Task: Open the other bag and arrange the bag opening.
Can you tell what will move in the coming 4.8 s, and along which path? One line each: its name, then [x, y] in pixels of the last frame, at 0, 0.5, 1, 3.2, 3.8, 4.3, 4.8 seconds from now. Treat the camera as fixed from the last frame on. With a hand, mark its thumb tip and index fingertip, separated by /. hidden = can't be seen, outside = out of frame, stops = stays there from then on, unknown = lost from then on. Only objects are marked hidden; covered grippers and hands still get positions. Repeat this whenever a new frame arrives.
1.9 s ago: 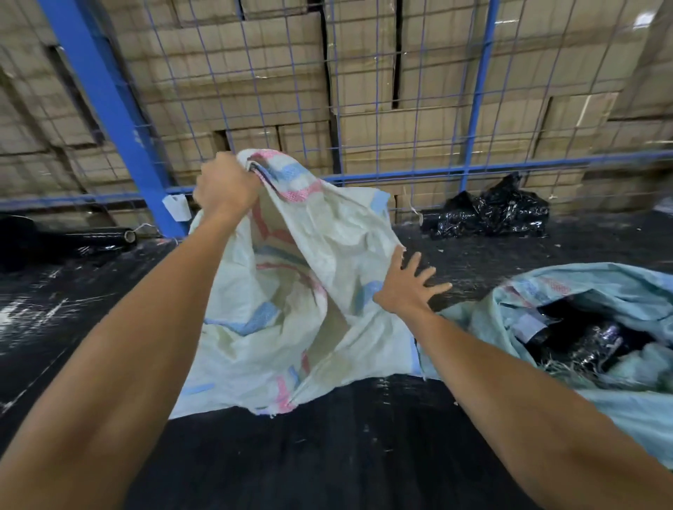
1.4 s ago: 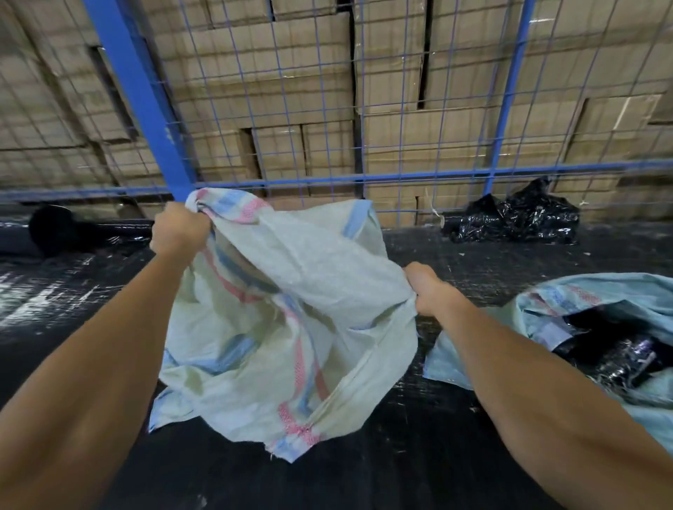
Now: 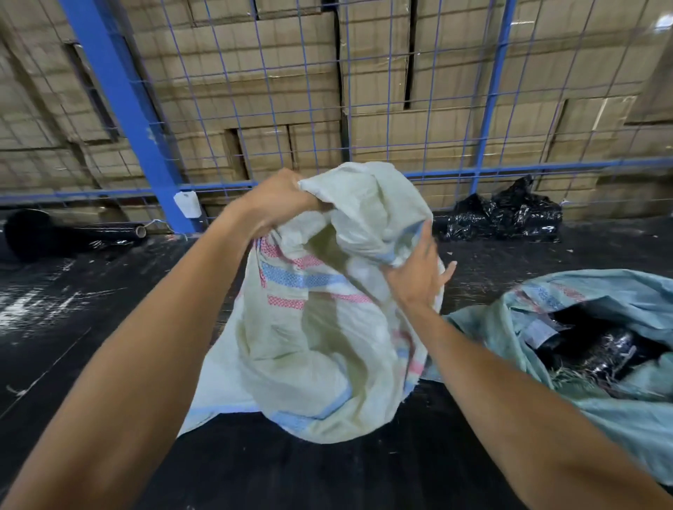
white woven sack with pink and blue stripes: [326, 310] [302, 340] [320, 317] [325, 399] [318, 351] [308, 361] [329, 372]
left hand: [333, 207]/[326, 209] [336, 275]/[323, 202] [328, 196]/[307, 199] [332, 281]/[325, 225] [271, 233]/[261, 236] [202, 273]/[195, 245] [300, 248]/[287, 252]
right hand: [377, 263]/[427, 228] [357, 240]/[356, 242] [379, 261]/[401, 244] [373, 290]/[374, 297] [339, 303]/[374, 262] [397, 275]/[386, 283] [361, 246]/[368, 224]

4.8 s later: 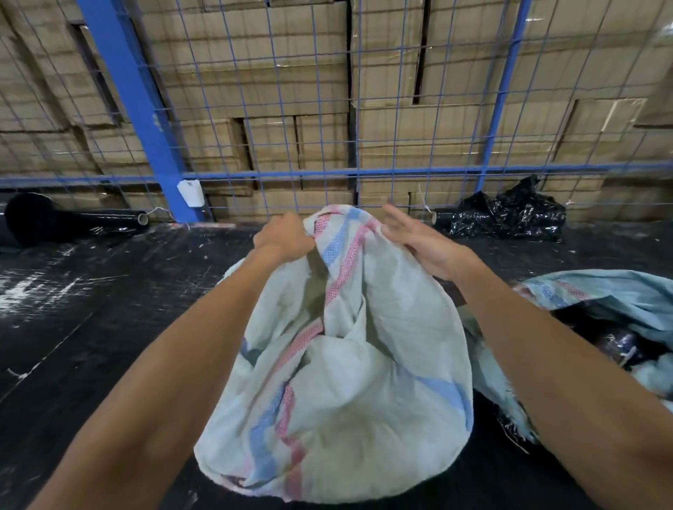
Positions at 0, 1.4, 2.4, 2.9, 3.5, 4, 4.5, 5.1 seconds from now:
white woven sack with pink and blue stripes: [336, 363] [337, 336] [358, 373] [324, 347] [336, 351] [354, 374] [347, 366] [357, 362]
left hand: [311, 239]/[298, 242] [284, 273]/[276, 207] [326, 267]/[327, 237] [302, 321]/[308, 318] [303, 330]/[301, 327] [296, 375]/[311, 362] [311, 410]/[330, 420] [315, 355]/[330, 331]
right hand: [374, 239]/[379, 217] [428, 246]/[414, 248] [387, 273]/[391, 280] [328, 345]/[322, 339] [387, 358]/[378, 356] [397, 369]/[402, 370] [358, 312]/[349, 299] [386, 367]/[392, 363]

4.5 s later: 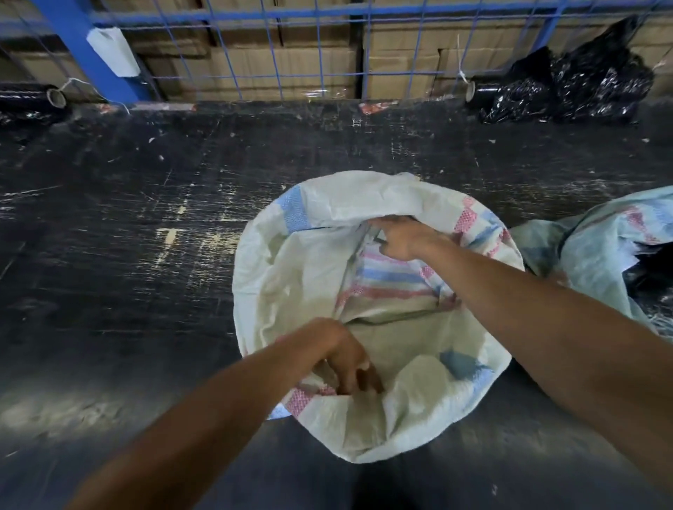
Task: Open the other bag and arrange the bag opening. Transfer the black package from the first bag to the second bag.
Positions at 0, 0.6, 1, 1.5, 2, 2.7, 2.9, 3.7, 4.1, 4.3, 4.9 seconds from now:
white woven sack with pink and blue stripes: [370, 313] [382, 309] [385, 304] [372, 299] stops
black wrapped package with white label: hidden hidden hidden hidden hidden [644, 265] [644, 265] [625, 247] outside outside [355, 310]
black wrapped package with white label: outside outside outside outside outside outside outside outside outside outside [407, 256]
left hand: [335, 384]/[358, 386] [332, 307]/[346, 269] [343, 371]/[362, 357] [346, 199]/[358, 228] [464, 256]/[473, 269] outside/[662, 340] [657, 291]/[662, 298] [621, 276]/[633, 234] outside [627, 174]/[660, 165] [324, 321]/[336, 322]
right hand: [384, 245]/[369, 225] [431, 328]/[432, 313] [387, 244]/[386, 227] [431, 339]/[435, 307] [526, 231]/[518, 232] outside outside outside outside outside [446, 248]/[435, 247]

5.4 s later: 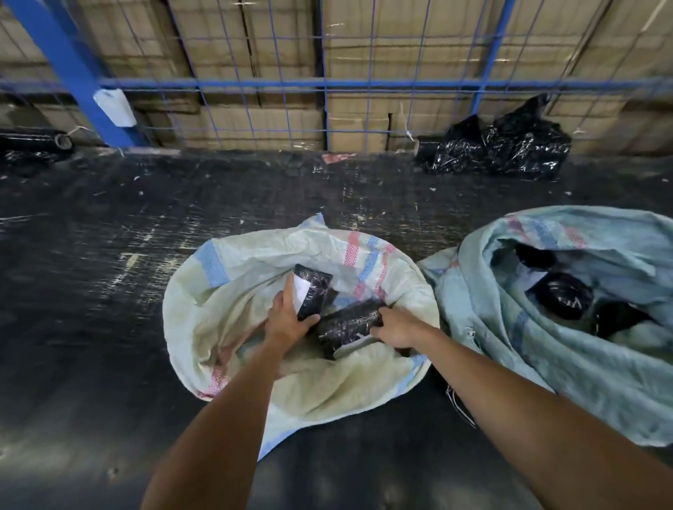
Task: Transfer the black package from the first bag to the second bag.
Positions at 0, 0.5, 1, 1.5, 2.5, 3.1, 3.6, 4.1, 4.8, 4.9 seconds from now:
black wrapped package with white label: [310, 291] [320, 327] [323, 321] [323, 321] [323, 321] hidden hidden hidden hidden hidden
black wrapped package: hidden hidden hidden [538, 343] [518, 272] [302, 307] [289, 310] stops
black wrapped package: hidden hidden hidden [597, 358] [575, 261] [351, 304] [346, 308] stops
black wrapped package with white label: [534, 260] [534, 260] [534, 260] [534, 260] [534, 260] [534, 260] [534, 260] [527, 272] [553, 262] [517, 260]
black wrapped package with white label: [618, 319] [618, 319] [618, 319] [618, 319] [618, 319] [618, 319] [618, 319] [645, 309] [631, 295] [630, 270]
left hand: [320, 318]/[287, 277] [331, 292]/[329, 280] [557, 330]/[531, 331] [530, 344]/[541, 328] [527, 271]/[522, 254] [311, 310]/[297, 291] [512, 284]/[524, 291] [552, 299]/[549, 264] [564, 244]/[569, 223] [521, 231]/[526, 214]
right hand: [369, 327]/[379, 325] [390, 307]/[374, 301] [592, 337]/[590, 334] [618, 360]/[620, 343] [593, 246]/[574, 250] [342, 330]/[343, 295] [547, 282]/[541, 290] [615, 315]/[635, 292] [623, 299]/[638, 253] [626, 265]/[637, 225]

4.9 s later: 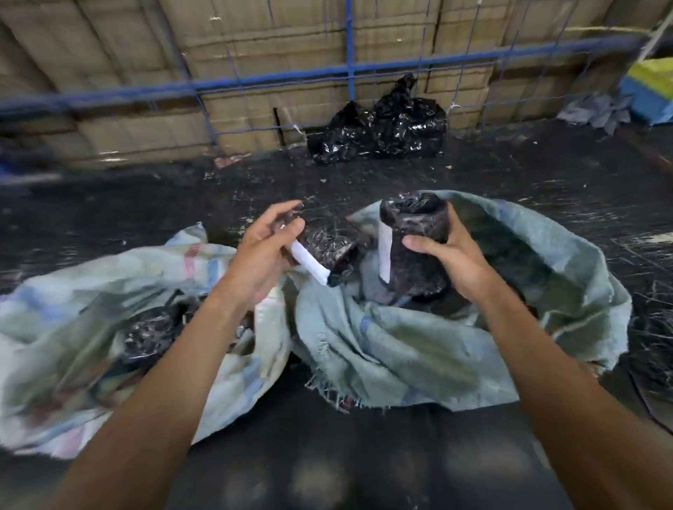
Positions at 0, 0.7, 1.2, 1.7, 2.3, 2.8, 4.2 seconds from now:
black wrapped package with white label: [321, 250] [102, 344] [96, 326] [92, 320] stops
black wrapped package with white label: [414, 245] [164, 309] [179, 283] [186, 280] stops
left hand: [303, 225]/[304, 207] [65, 318]/[78, 320] [76, 326]/[63, 303] [174, 279]/[182, 269] [380, 321]/[376, 314] [369, 344]/[360, 341] [399, 298]/[391, 290]
right hand: [399, 242]/[417, 201] [112, 319]/[129, 272] [175, 306]/[149, 267] [237, 261]/[223, 256] [447, 335]/[463, 329] [466, 357]/[475, 356] [438, 290]/[439, 272]

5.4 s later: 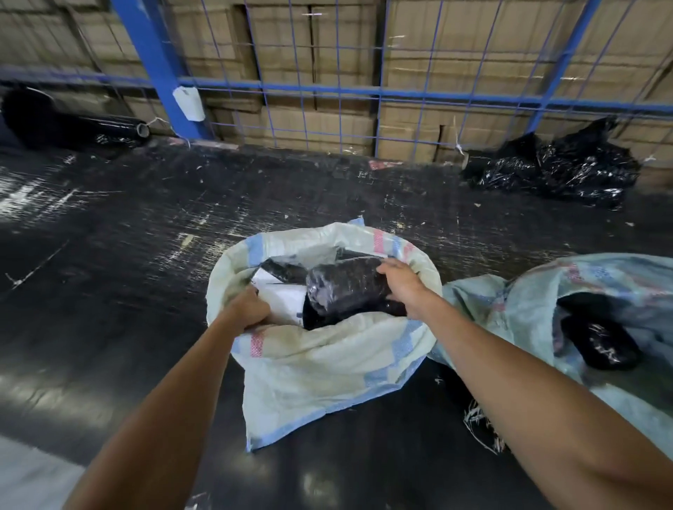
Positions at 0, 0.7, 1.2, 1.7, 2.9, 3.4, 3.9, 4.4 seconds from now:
white woven sack with pink and blue stripes: [324, 326] [325, 321] [262, 303] stops
black wrapped package: [602, 342] [602, 342] [613, 344] [625, 346] [643, 323] [327, 251] [280, 281] [278, 292]
black wrapped package: hidden hidden hidden hidden outside [402, 240] [314, 264] [320, 254]
left hand: [272, 319]/[263, 298] [289, 301]/[281, 300] [591, 336]/[592, 339] [617, 362]/[635, 336] [642, 304]/[621, 291] [336, 229]/[314, 228] [293, 296]/[277, 266] [439, 265]/[444, 271]
right hand: [380, 266]/[375, 262] [399, 307]/[397, 285] [610, 309]/[598, 316] outside outside/[666, 309] [399, 230]/[399, 232] [325, 246]/[336, 238] [490, 260]/[476, 265]

